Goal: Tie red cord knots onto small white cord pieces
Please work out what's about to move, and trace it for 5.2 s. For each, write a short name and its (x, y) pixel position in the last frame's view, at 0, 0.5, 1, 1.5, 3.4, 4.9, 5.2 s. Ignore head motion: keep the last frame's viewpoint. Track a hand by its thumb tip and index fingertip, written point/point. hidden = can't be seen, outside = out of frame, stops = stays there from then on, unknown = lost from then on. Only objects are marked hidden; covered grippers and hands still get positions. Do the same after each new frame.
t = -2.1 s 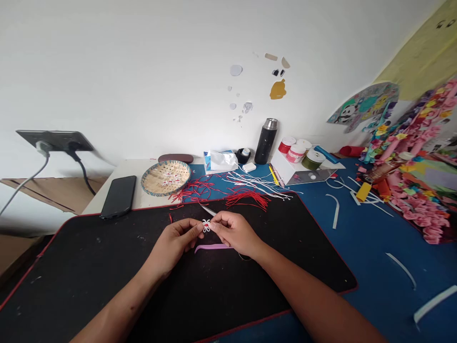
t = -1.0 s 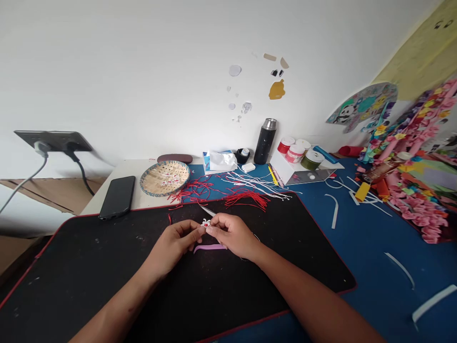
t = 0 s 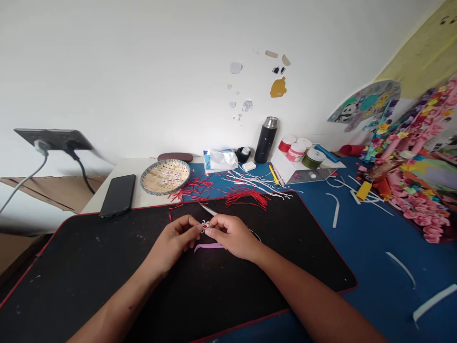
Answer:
flat white cord strip: hidden hidden hidden hidden hidden (249, 164) (207, 189)
right hand: (205, 231)/(209, 235) (207, 225)/(208, 230) (208, 223)/(210, 229) (208, 224)/(209, 231) (207, 229)/(204, 235) (216, 222)/(210, 225) (224, 208)/(219, 216)

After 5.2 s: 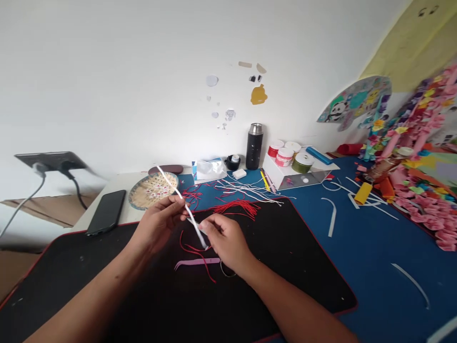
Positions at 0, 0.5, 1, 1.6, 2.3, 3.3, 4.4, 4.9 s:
flat white cord strip: (184, 203) (190, 241) (186, 253) (200, 252) (199, 253) (181, 238) (130, 217) (139, 222)
left hand: (187, 200)/(183, 203) (189, 237)/(186, 241) (159, 219)/(157, 227) (170, 225)/(168, 231) (162, 225)/(159, 234) (182, 235)/(183, 246) (132, 213)/(133, 219) (129, 215)/(127, 225)
right hand: (201, 222)/(198, 230) (185, 241)/(189, 245) (185, 254)/(191, 263) (188, 245)/(188, 258) (187, 248)/(187, 261) (185, 244)/(184, 258) (184, 250)/(183, 265) (183, 240)/(187, 248)

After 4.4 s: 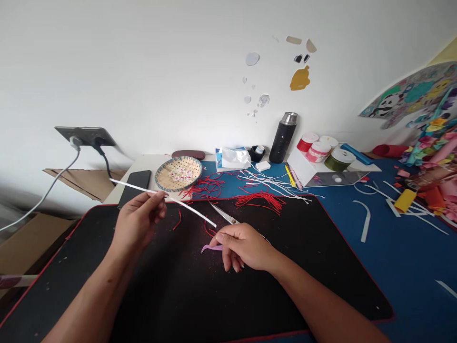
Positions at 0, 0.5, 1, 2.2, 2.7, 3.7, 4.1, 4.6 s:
flat white cord strip: (164, 196) (173, 202) (193, 212) (211, 239) (220, 247) (212, 231) (212, 229) (224, 247)
left hand: (167, 193)/(166, 199) (166, 194)/(162, 203) (192, 205)/(187, 216) (211, 221)/(204, 233) (218, 227)/(210, 238) (218, 231)/(220, 235) (218, 229)/(221, 232) (217, 229)/(223, 218)
right hand: (215, 235)/(212, 250) (215, 226)/(215, 234) (212, 241)/(213, 248) (215, 237)/(213, 240) (212, 242)/(212, 242) (211, 235)/(219, 250) (212, 232)/(216, 245) (214, 230)/(216, 244)

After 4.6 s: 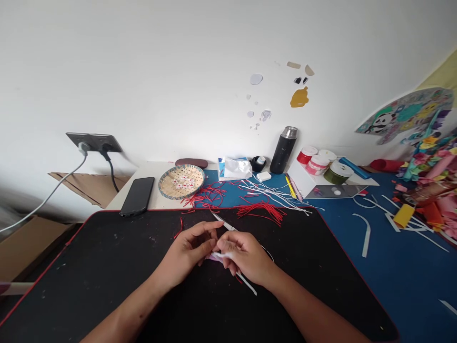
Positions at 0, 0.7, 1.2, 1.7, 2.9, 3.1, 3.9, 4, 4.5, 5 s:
flat white cord strip: (226, 257) (202, 276) (203, 279) (216, 279) (167, 223) (193, 215) (237, 226) (236, 226) (214, 254) (215, 252)
left hand: (219, 239)/(225, 227) (212, 229)/(215, 224) (207, 224)/(210, 220) (204, 226)/(207, 226) (178, 204)/(175, 210) (195, 214)/(191, 217) (220, 248)/(217, 258) (224, 247)/(223, 265) (215, 230)/(215, 239) (222, 244)/(223, 251)
right hand: (216, 239)/(218, 254) (207, 269)/(204, 265) (204, 277)/(207, 280) (216, 240)/(219, 244) (228, 227)/(226, 236) (225, 226)/(221, 236) (235, 219)/(228, 228) (235, 221)/(228, 230) (206, 261)/(212, 268) (205, 276)/(211, 282)

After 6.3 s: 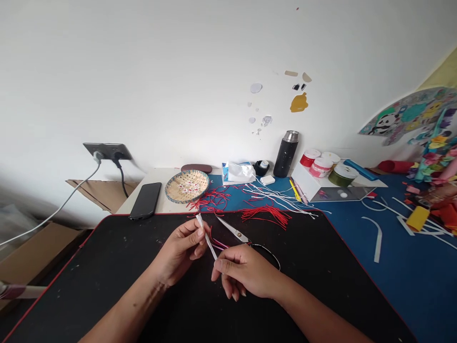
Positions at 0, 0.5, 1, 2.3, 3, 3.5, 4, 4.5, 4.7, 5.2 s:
flat white cord strip: (208, 239) (204, 234) (203, 231) (207, 228) (205, 229) (207, 228) (204, 227) (200, 227) (208, 242) (219, 259)
left hand: (207, 228)/(208, 233) (200, 221)/(201, 224) (197, 220)/(198, 222) (215, 235)/(218, 231) (215, 233)/(214, 235) (213, 229)/(216, 227) (209, 226)/(211, 226) (203, 225)/(206, 228) (213, 236)/(215, 242) (225, 256)/(227, 263)
right hand: (211, 261)/(214, 280) (215, 250)/(215, 270) (219, 244)/(216, 263) (221, 243)/(219, 261) (220, 242)/(219, 260) (220, 242)/(218, 260) (220, 244)/(215, 260) (220, 242)/(216, 258) (222, 237)/(220, 251) (223, 237)/(224, 246)

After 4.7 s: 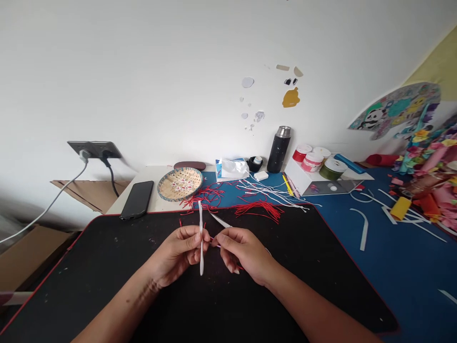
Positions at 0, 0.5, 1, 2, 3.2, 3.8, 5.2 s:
flat white cord strip: (201, 239) (213, 256) (217, 253) (217, 254) (219, 254) (216, 252) (215, 252)
left hand: (206, 233)/(209, 239) (218, 252)/(221, 259) (224, 245)/(223, 258) (227, 246)/(220, 264) (223, 247)/(226, 258) (224, 247)/(223, 256) (223, 249)/(223, 254)
right hand: (216, 234)/(214, 248) (217, 233)/(218, 243) (219, 234)/(221, 241) (217, 237)/(220, 244) (218, 233)/(223, 238) (220, 229)/(220, 234) (215, 239)/(215, 249)

